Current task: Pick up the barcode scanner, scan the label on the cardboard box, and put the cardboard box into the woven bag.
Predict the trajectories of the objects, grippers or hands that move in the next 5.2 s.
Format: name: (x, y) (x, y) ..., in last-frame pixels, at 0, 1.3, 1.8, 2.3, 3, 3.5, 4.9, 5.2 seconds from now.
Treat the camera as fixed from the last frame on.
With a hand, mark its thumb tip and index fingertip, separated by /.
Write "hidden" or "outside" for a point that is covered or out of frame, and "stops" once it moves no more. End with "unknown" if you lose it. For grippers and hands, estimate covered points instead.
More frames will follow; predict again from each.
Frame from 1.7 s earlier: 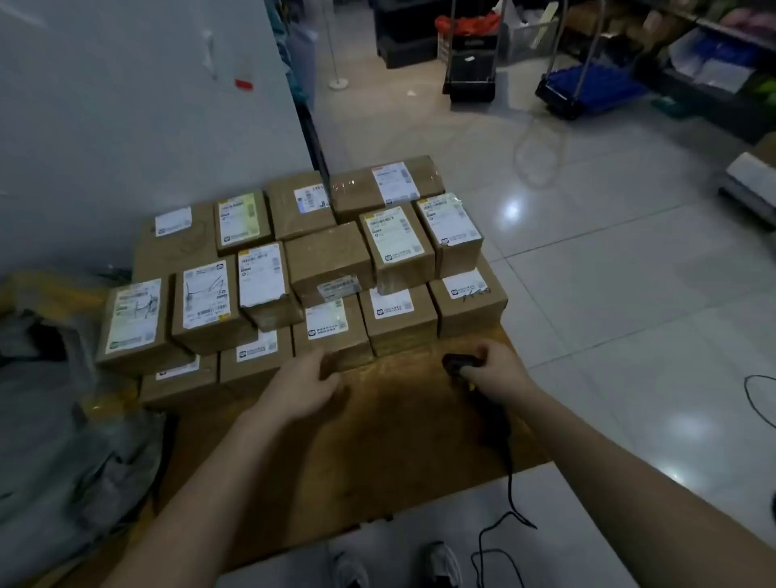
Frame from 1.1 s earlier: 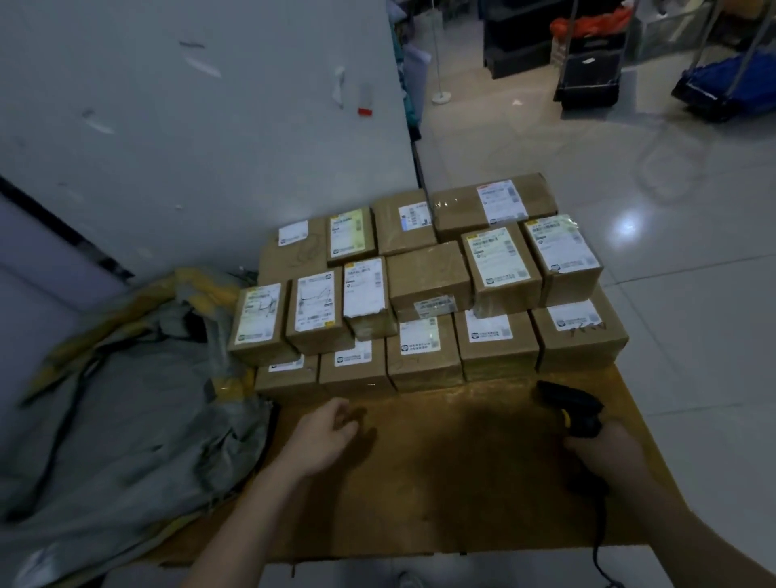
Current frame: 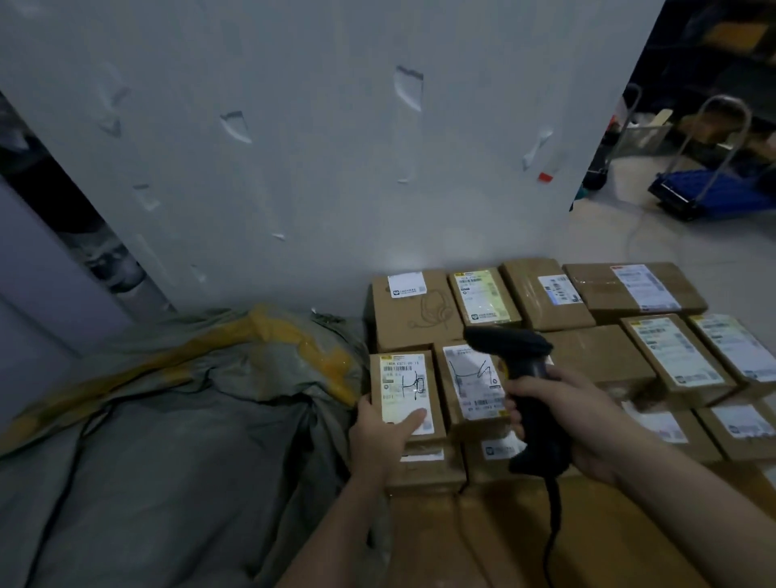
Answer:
black barcode scanner: (529, 386) (486, 410) (443, 415) (444, 415) (470, 397) (456, 433) (116, 403) (143, 408)
small cardboard box with scribbled yellowish label: (406, 394) (405, 392) (396, 387) (396, 386) (408, 401) (406, 450) (106, 414) (134, 414)
left hand: (420, 416)/(386, 405) (418, 407)/(384, 387) (417, 406)/(380, 387) (418, 406)/(379, 389) (413, 415)/(386, 405) (407, 460)/(388, 448) (71, 415)/(88, 410) (106, 426)/(120, 419)
right hand: (500, 392)/(496, 387) (450, 406)/(454, 403) (413, 424)/(415, 426) (413, 424)/(417, 430) (453, 420)/(452, 406) (441, 478)/(444, 454) (96, 431)/(103, 414) (129, 435)/(131, 420)

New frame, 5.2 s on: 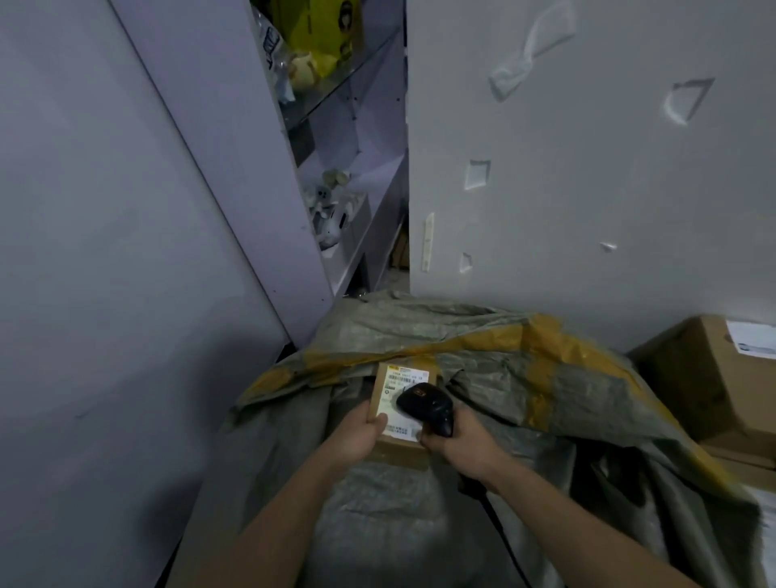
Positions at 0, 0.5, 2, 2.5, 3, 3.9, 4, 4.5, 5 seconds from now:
black barcode scanner: (433, 413) (441, 404) outside outside outside outside outside outside outside
small cardboard box with scribbled yellowish label: (403, 409) (405, 379) (403, 373) stops
left hand: (385, 416)/(393, 411) (386, 388)/(385, 375) (580, 403)/(595, 390) outside outside outside outside outside outside
right hand: (419, 440)/(420, 423) (434, 429)/(428, 408) outside outside outside outside outside outside outside

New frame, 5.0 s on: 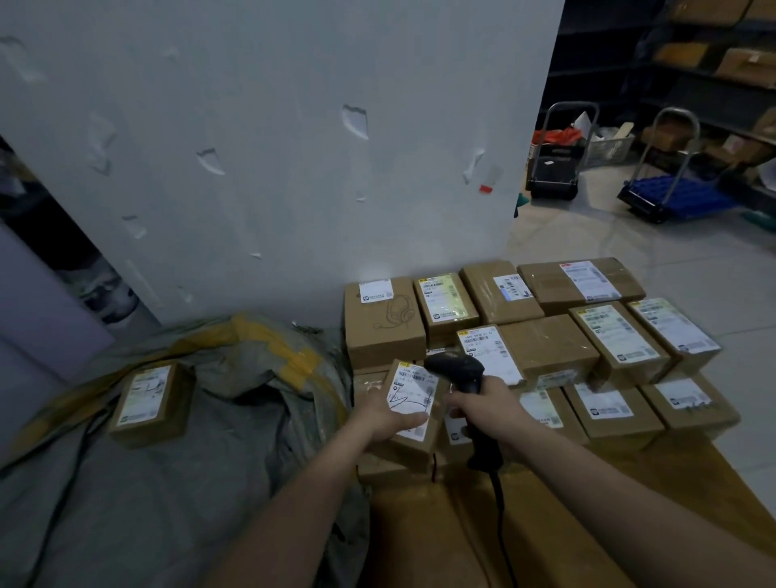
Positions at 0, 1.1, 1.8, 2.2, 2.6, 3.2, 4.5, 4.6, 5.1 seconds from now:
black barcode scanner: (467, 388) (448, 389) (449, 387) (442, 410) (406, 382) (163, 387) (200, 366) stops
small cardboard box with scribbled white label: (410, 406) (409, 404) (409, 407) (405, 409) (368, 391) (150, 406) (195, 383) (200, 387) (192, 395)
left hand: (426, 416)/(408, 396) (418, 407)/(376, 408) (417, 407)/(377, 411) (404, 419)/(387, 400) (364, 397)/(348, 364) (119, 412)/(109, 377) (178, 393)/(175, 375) (180, 395)/(176, 379) (159, 391)/(164, 387)
right hand: (448, 400)/(447, 394) (422, 393)/(425, 392) (429, 395)/(430, 391) (423, 437)/(431, 428) (384, 406)/(394, 401) (142, 417)/(154, 402) (183, 387)/(189, 376) (184, 388)/(191, 380) (191, 385)/(192, 380)

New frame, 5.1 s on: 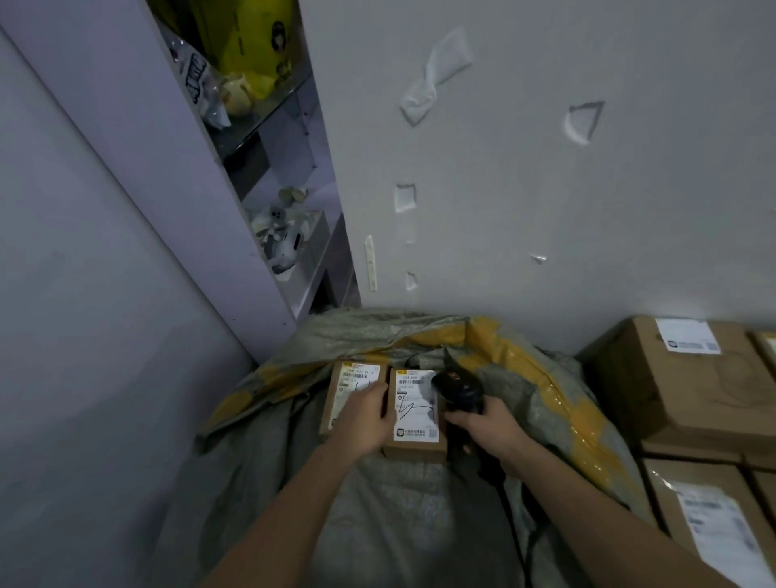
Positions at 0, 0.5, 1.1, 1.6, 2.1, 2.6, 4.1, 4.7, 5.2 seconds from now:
black barcode scanner: (462, 396) (541, 390) outside outside outside outside outside outside outside
left hand: (397, 407)/(397, 401) (422, 372)/(420, 346) (614, 459)/(594, 423) outside outside outside outside outside outside
right hand: (447, 417)/(449, 412) (523, 419)/(525, 406) outside outside outside outside outside outside outside

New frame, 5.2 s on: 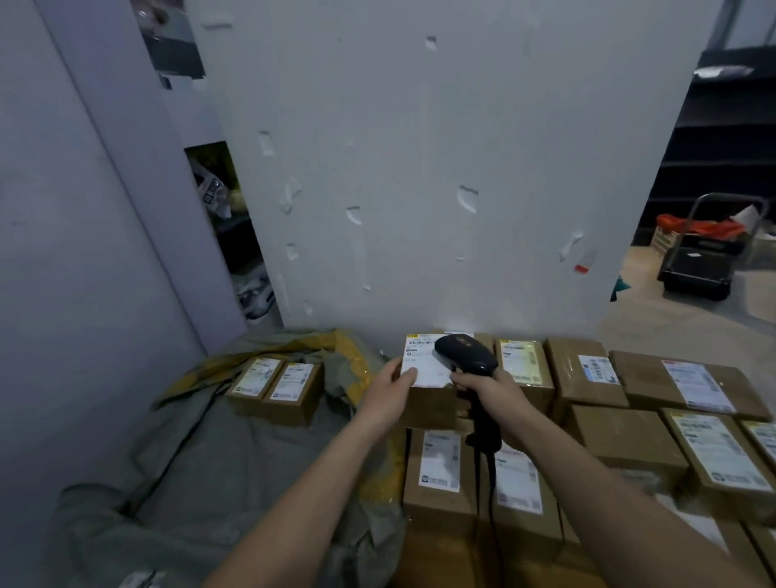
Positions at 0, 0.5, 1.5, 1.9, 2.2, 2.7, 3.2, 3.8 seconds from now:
black barcode scanner: (475, 370) (327, 356) (324, 378) (333, 374) (332, 381) (372, 359) (371, 360) (470, 383)
small cardboard box with white label: (430, 375) (304, 367) (310, 394) (320, 387) (320, 394) stops
left hand: (413, 368)/(417, 358) (289, 365)/(294, 356) (298, 386)/(299, 394) (307, 385)/(307, 375) (308, 396)/(312, 377) (318, 401)/(313, 378) (304, 369)/(308, 357) (367, 364)/(372, 352)
right hand: (450, 377)/(452, 373) (302, 368)/(314, 359) (310, 393)/(315, 387) (319, 391)/(324, 380) (317, 394)/(327, 389) (357, 368)/(381, 359) (357, 365)/(361, 363) (448, 386)/(457, 382)

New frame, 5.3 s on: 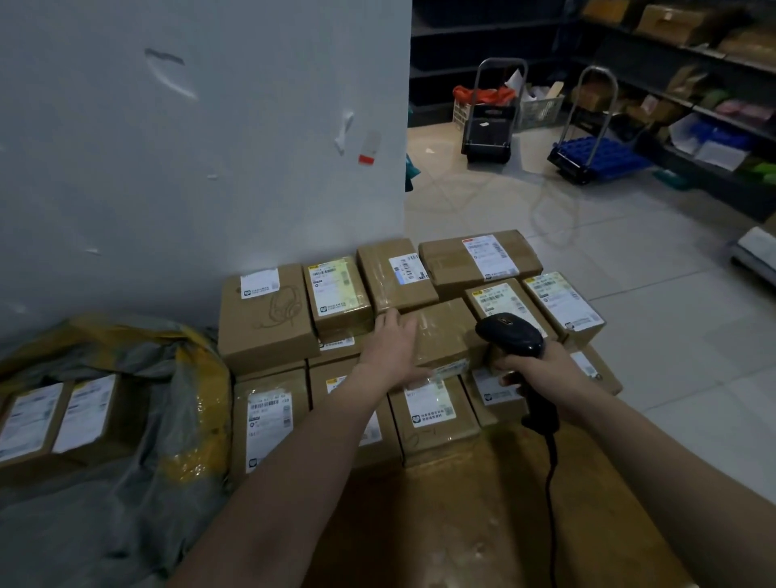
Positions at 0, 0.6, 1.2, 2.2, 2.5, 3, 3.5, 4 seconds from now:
black barcode scanner: (521, 352) (509, 377) (492, 355) (508, 348) (516, 348) (523, 353) (526, 355) (497, 345)
taped cardboard box with small barcode label: (436, 339) (425, 348) (441, 335) (437, 332) (435, 334) (437, 333) (437, 337) (416, 354)
left hand: (432, 374)/(413, 322) (411, 353)/(398, 346) (426, 383)/(410, 317) (429, 377)/(414, 308) (427, 382)/(412, 313) (430, 383)/(414, 311) (431, 386)/(413, 315) (391, 407)/(391, 327)
right hand: (497, 369)/(499, 358) (484, 392)/(483, 380) (471, 369)/(468, 360) (488, 366)/(483, 359) (494, 363)/(490, 355) (499, 370)/(494, 361) (500, 377)/(492, 366) (474, 365)/(478, 360)

